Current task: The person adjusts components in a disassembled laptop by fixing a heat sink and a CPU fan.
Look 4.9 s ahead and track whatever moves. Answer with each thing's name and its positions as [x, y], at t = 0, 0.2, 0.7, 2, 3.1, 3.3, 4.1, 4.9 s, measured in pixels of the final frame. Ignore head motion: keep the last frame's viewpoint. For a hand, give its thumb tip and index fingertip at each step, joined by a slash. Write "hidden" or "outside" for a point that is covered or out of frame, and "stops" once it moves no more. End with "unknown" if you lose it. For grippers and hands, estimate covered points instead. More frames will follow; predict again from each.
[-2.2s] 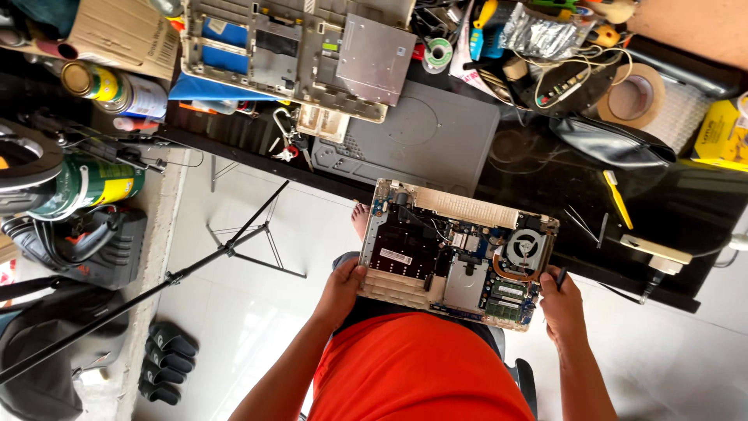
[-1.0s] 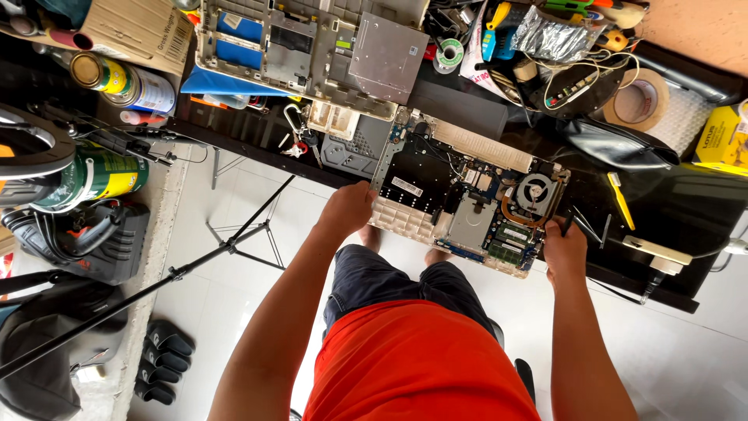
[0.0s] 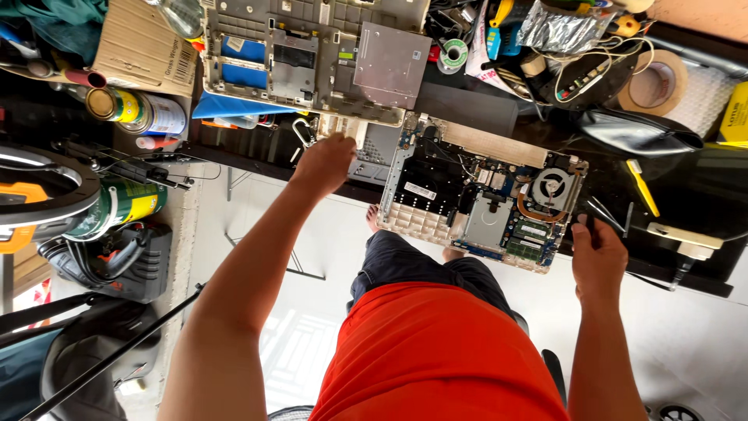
black-handled precision screwdriver: [590, 222] [579, 214] [574, 223] [575, 197] [691, 182] [693, 181] [679, 188] [678, 207]
left hand: [342, 158]/[349, 157] [347, 150]/[360, 150] [365, 152]/[364, 157] [371, 140]/[372, 133] [571, 163]/[571, 172] [576, 165]/[579, 177] [585, 188]/[575, 194] [596, 181]/[578, 205]
right hand: [578, 227]/[581, 218] [566, 218]/[569, 206] [561, 227]/[565, 217] [559, 205]/[564, 194] [639, 177]/[651, 172] [641, 176]/[648, 170] [624, 188]/[630, 180] [625, 205]/[690, 187]

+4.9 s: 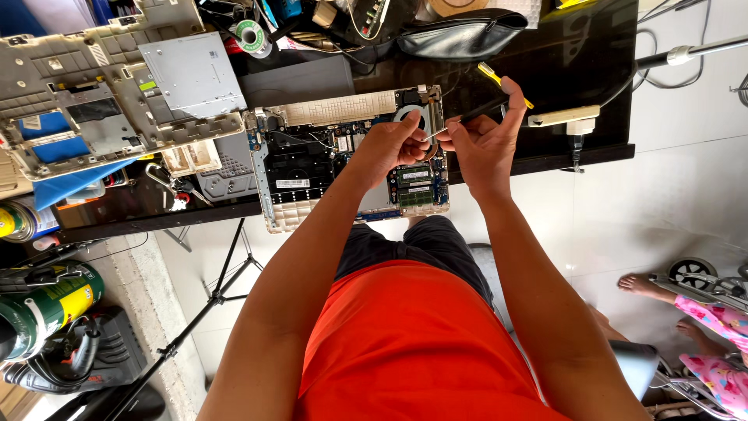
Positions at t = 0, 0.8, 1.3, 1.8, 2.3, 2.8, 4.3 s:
black-handled precision screwdriver: [472, 115] [454, 137] [502, 129] [471, 99] [461, 102] stops
metal tweezers: [470, 125] [470, 125] [470, 125] [470, 125] [467, 120] [428, 139] [414, 151]
left hand: [418, 114]/[427, 141] [396, 137]/[399, 138] [398, 146]/[402, 144] [377, 164]/[395, 159] [375, 173]/[386, 171] [368, 205]/[377, 202] [358, 215]/[366, 210]
right hand: [453, 126]/[498, 84] [450, 144]/[471, 114] [493, 139]/[503, 117] [482, 111]/[484, 102] [469, 121]/[474, 118] [448, 151]/[442, 146] [430, 147]/[428, 143]

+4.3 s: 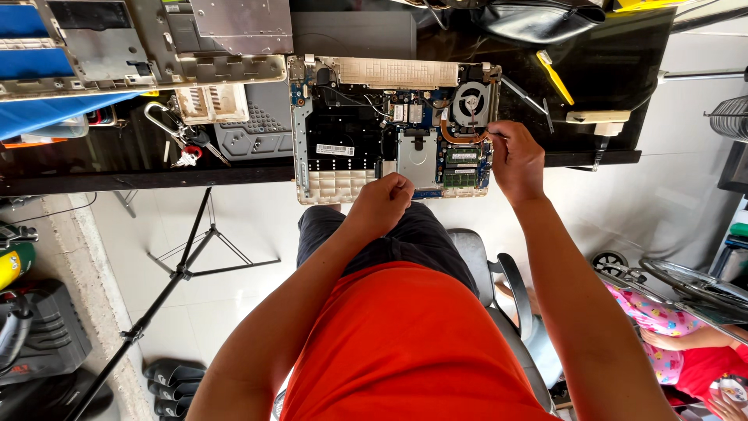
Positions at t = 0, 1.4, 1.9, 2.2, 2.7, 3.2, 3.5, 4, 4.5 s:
black-handled precision screwdriver: [522, 95] [522, 95] [522, 95] [561, 88] [569, 128] [562, 137] [551, 143] [537, 146] [530, 136]
metal tweezers: [490, 136] [554, 82] [539, 78] stops
left hand: [408, 195]/[412, 191] [484, 131]/[477, 135] [460, 130]/[460, 134] [461, 128]/[466, 133] [481, 123]/[489, 131] [485, 124]/[488, 133] [485, 125]/[485, 134] [508, 154]/[493, 144] [466, 159]/[454, 151]
right hand: [492, 133]/[492, 129] [548, 102]/[553, 93] [521, 107]/[532, 101] [557, 99]/[558, 94] [544, 130]/[557, 123] [539, 138]/[552, 135] [529, 137]/[538, 135] [518, 138]/[525, 135] [510, 133]/[519, 131]

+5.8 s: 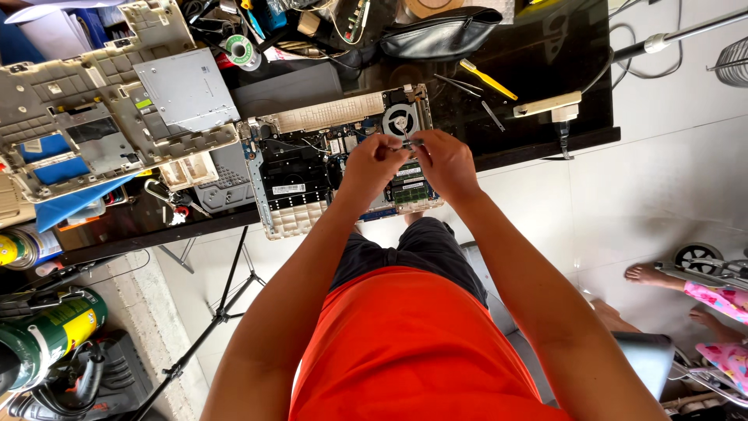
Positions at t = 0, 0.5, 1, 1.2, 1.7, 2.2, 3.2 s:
black-handled precision screwdriver: [411, 143] [421, 129] [411, 131] [406, 132] [406, 127] [405, 123] [491, 130]
left hand: [400, 152]/[396, 144] [430, 132]/[434, 121] [425, 137]/[423, 124] [419, 135]/[415, 127] [391, 149]/[404, 131] [398, 156]/[406, 132] [422, 146]/[430, 144]
right hand: [417, 144]/[414, 143] [433, 142]/[423, 121] [424, 131]/[408, 124] [416, 136]/[407, 121] [422, 140]/[409, 129] [423, 134]/[412, 119] [486, 133]/[477, 117]

